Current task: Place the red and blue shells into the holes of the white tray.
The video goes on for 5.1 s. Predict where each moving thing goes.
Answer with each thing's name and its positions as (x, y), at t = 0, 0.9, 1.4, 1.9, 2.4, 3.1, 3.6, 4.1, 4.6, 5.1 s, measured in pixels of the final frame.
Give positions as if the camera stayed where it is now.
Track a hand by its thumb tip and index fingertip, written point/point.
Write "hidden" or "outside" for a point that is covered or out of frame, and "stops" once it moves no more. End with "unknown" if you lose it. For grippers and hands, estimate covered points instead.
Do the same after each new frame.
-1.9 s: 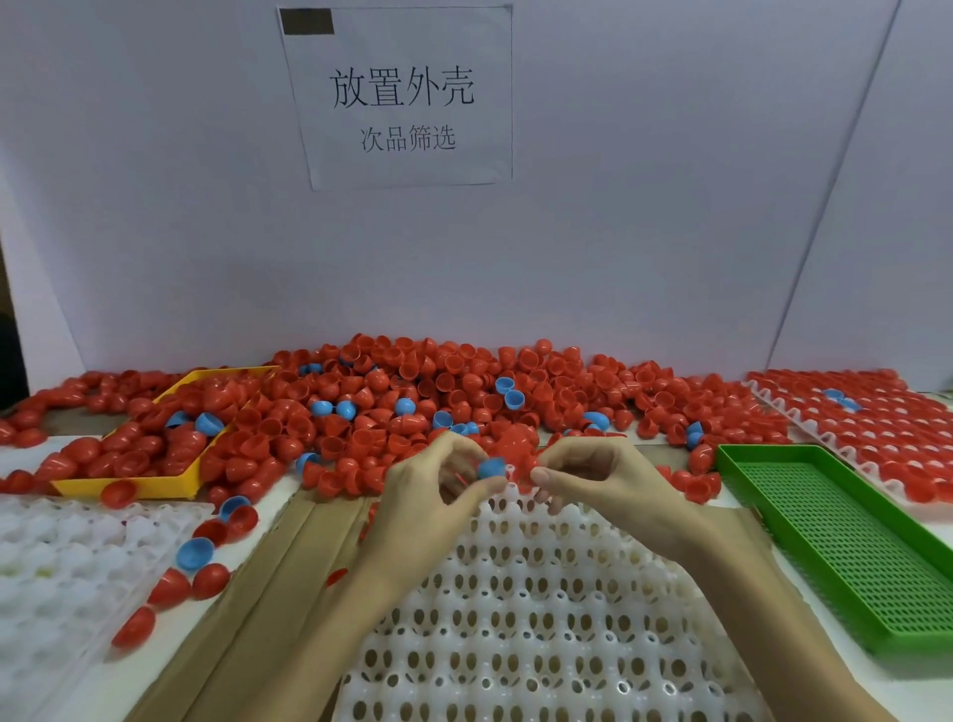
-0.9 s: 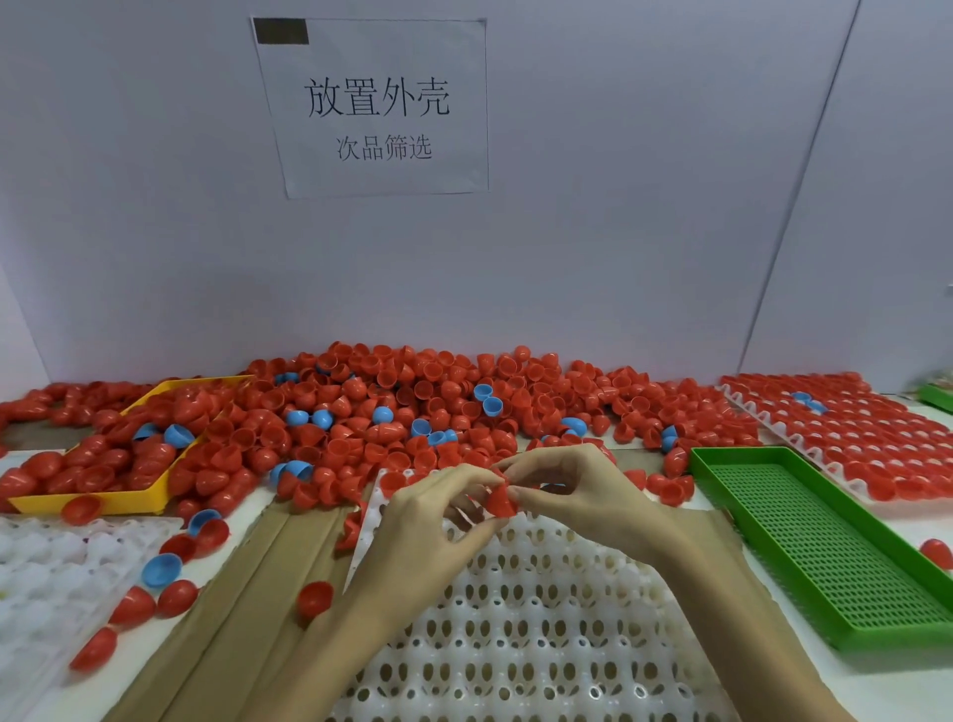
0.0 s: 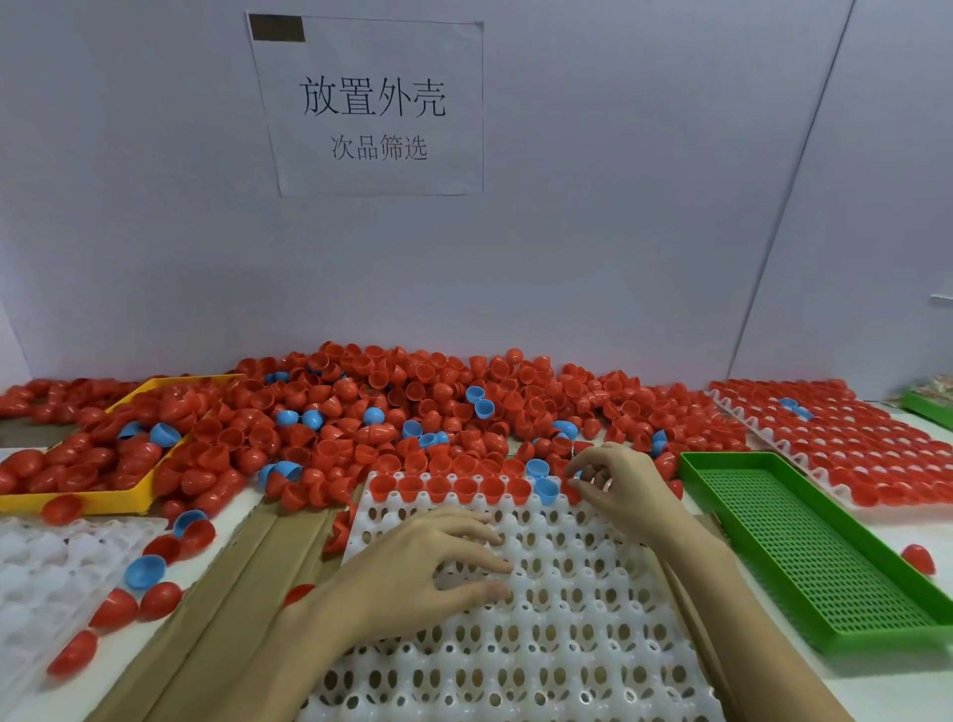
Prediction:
red shell: hidden (559, 442) (588, 426) (504, 465) (498, 503) (597, 492) stops
red shell: hidden hidden hidden hidden hidden hidden hidden hidden (533, 427) (488, 492)
red shell: hidden hidden hidden hidden hidden hidden hidden hidden (515, 426) (513, 488)
left hand: (505, 587)/(514, 565) (501, 587)/(506, 562) (504, 587)/(508, 562) (515, 509)/(511, 442) (491, 506)/(495, 457) (512, 574)/(527, 535) (510, 571)/(525, 533) (510, 566)/(525, 530) (508, 567)/(523, 529) (460, 463)/(485, 449)
right hand: (575, 479)/(564, 469) (581, 447)/(567, 434) (590, 440)/(598, 419) (520, 478)/(511, 454) (503, 500)/(500, 485) (604, 473)/(589, 461) (603, 465)/(587, 460) (560, 431)/(535, 403) (545, 435)/(540, 421) (518, 504)/(511, 485)

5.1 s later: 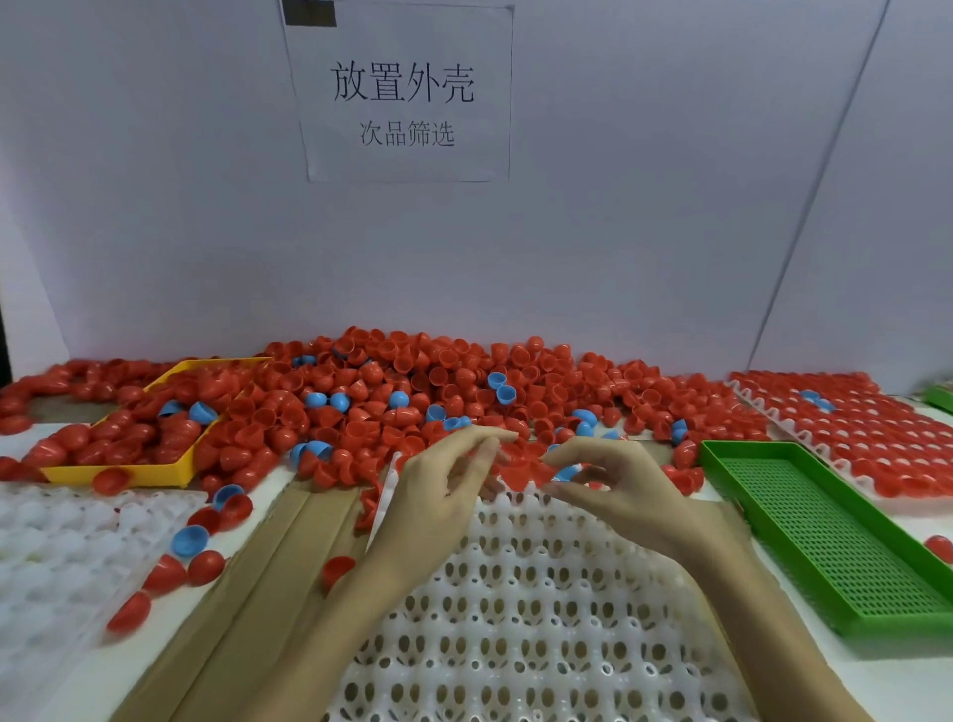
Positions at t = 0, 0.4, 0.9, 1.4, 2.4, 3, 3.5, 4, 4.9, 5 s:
red shell: (517, 473) (515, 501) (399, 507) stops
red shell: (541, 470) (525, 480) (400, 491) (403, 483) stops
red shell: hidden hidden hidden hidden (554, 418) (490, 454) hidden hidden hidden hidden
left hand: (493, 444)/(516, 431) (517, 494)/(522, 474) (398, 496)/(412, 488) (389, 462)/(402, 460) (539, 541)/(501, 551) (500, 464)/(494, 437) (370, 438)/(376, 419) (376, 446)/(382, 442) (396, 413)/(412, 400) (395, 419)/(405, 404)
right hand: (545, 486)/(539, 467) (533, 495)/(519, 440) (587, 452)/(573, 427) (612, 450)/(592, 433) (567, 412)/(555, 395) (542, 457)/(522, 449) (572, 446)/(553, 450) (584, 442)/(561, 446) stops

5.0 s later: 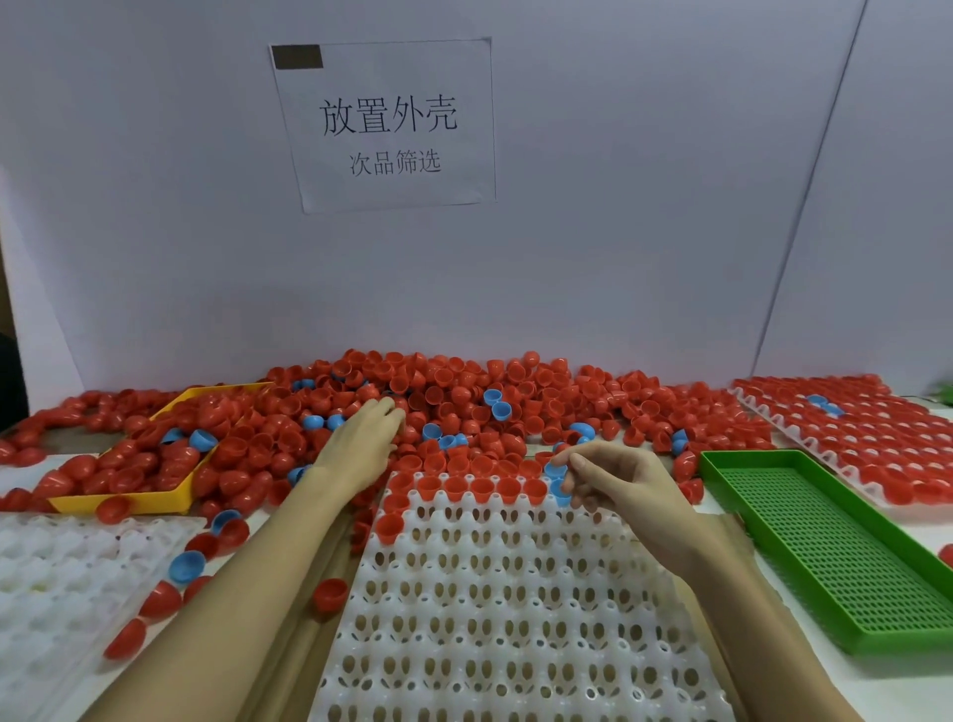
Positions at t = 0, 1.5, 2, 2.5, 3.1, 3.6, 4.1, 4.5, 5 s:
red shell: hidden (472, 477) (478, 501) (487, 530) (417, 510) (419, 529) stops
red shell: hidden (505, 497) (516, 494) (509, 503) (460, 504) (425, 505) stops
left hand: (391, 440)/(400, 425) (476, 482)/(480, 458) (481, 490)/(484, 481) (489, 511)/(496, 475) (414, 498)/(424, 482) (431, 508)/(433, 479) (410, 485)/(416, 481) stops
right hand: (574, 454)/(553, 461) (513, 493)/(498, 498) (524, 478)/(512, 503) (512, 490)/(501, 507) (565, 451)/(540, 471) (578, 447)/(554, 464) (537, 432)/(511, 431) (511, 440)/(505, 431) (536, 445)/(493, 440)

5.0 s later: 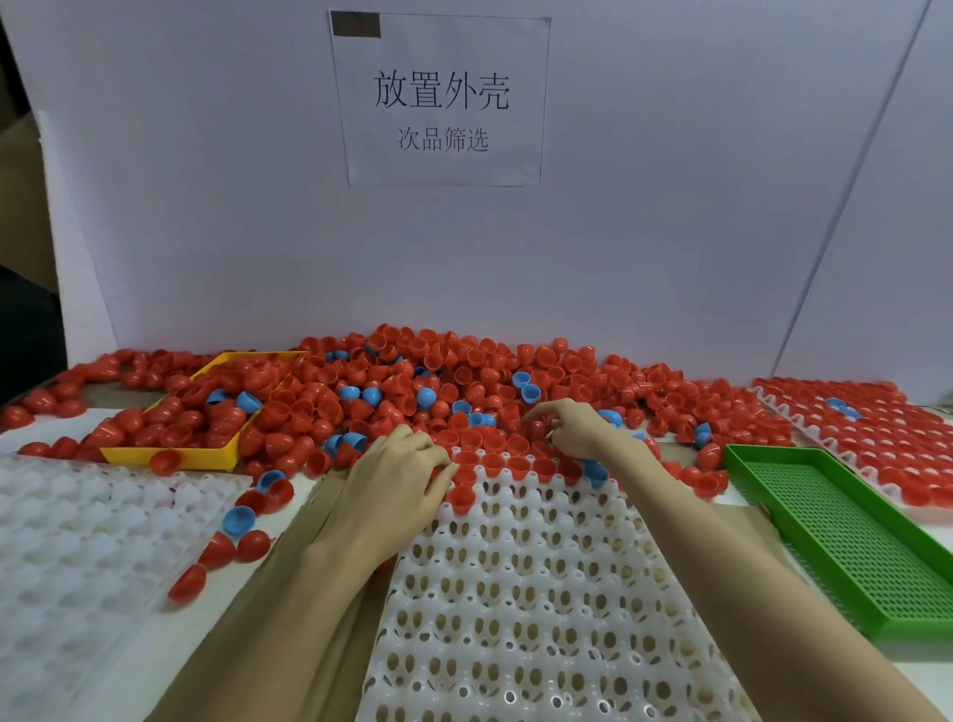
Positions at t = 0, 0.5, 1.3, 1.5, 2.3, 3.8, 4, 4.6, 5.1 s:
red shell: (536, 429) (549, 443) hidden hidden hidden (488, 501) stops
left hand: (454, 457)/(453, 456) (469, 458)/(477, 449) (376, 437)/(375, 418) (429, 418)/(430, 401) (423, 420)/(422, 395) (404, 442)/(424, 423) (401, 475)/(415, 452) (385, 429)/(396, 420) (402, 478)/(425, 450)
right hand: (566, 428)/(523, 421) (562, 432)/(553, 413) (584, 444)/(564, 439) (583, 445)/(563, 443) (592, 446)/(573, 448) (606, 438)/(587, 431) (602, 439)/(584, 435) stops

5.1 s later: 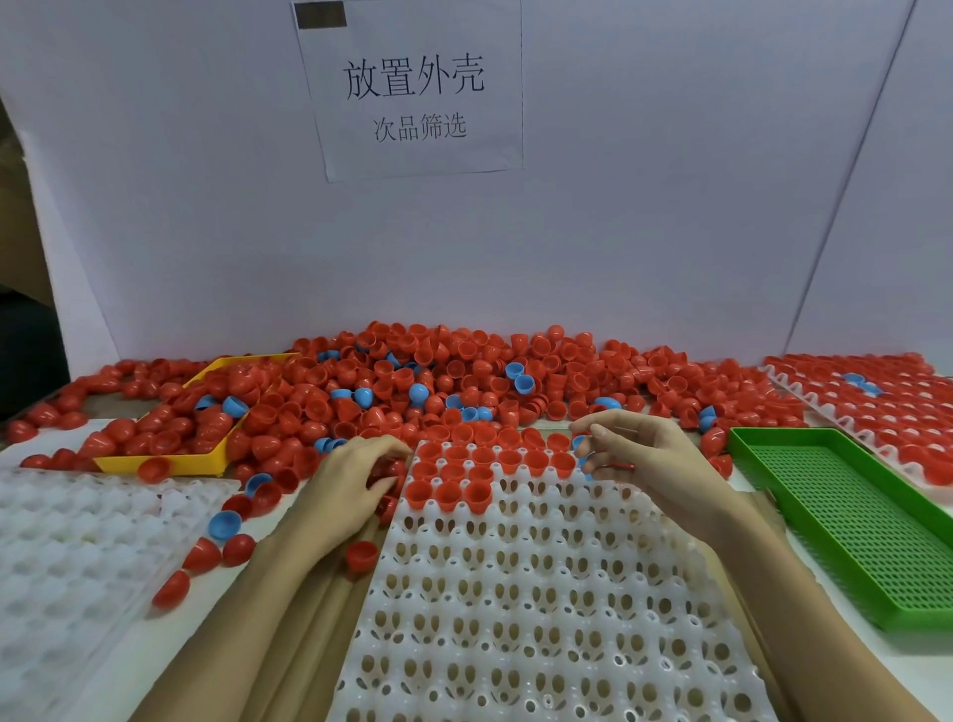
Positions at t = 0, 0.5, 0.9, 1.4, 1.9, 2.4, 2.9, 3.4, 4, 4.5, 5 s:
red shell: (387, 466) (373, 458) (442, 411) (488, 468) (488, 466) (454, 487) (478, 494) (508, 501) stops
red shell: hidden hidden (442, 445) (516, 478) (511, 459) (528, 479) (510, 481) stops
left hand: (390, 476)/(412, 447) (391, 470)/(383, 444) (460, 458)/(451, 429) (484, 434)/(505, 443) (522, 482)/(483, 453) (503, 479)/(497, 471) (461, 476)/(463, 462) (472, 483)/(478, 481) (359, 423)/(362, 413) (384, 450)/(392, 423) (371, 467)/(382, 461)
right hand: (593, 430)/(572, 430) (594, 428)/(573, 429) (579, 435)/(558, 431) (529, 481)/(510, 453) (532, 462)/(523, 449) (537, 474)/(531, 458) (504, 478)/(495, 461) (533, 447)/(529, 454) (639, 414)/(620, 412) (645, 416)/(624, 415) (709, 405)/(691, 397)

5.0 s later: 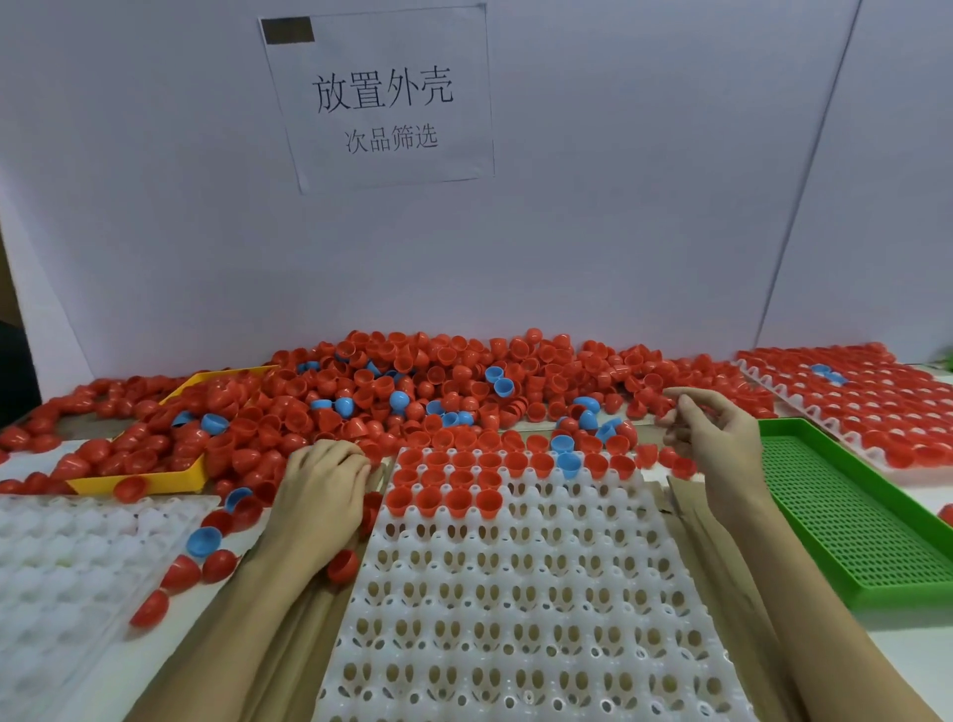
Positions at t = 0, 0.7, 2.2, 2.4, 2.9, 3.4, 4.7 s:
red shell: hidden (573, 429) (529, 494) (516, 503) (516, 502) (516, 502) hidden
left hand: (354, 476)/(366, 469) (400, 472)/(414, 457) (499, 551)/(455, 554) (504, 567)/(456, 565) (508, 571)/(451, 569) (510, 559)/(458, 560) (298, 484)/(315, 485)
right hand: (682, 401)/(664, 394) (593, 422)/(573, 425) (541, 486)/(529, 472) (528, 485)/(522, 477) (530, 486)/(519, 497) (620, 422)/(604, 419) (620, 431)/(605, 430)

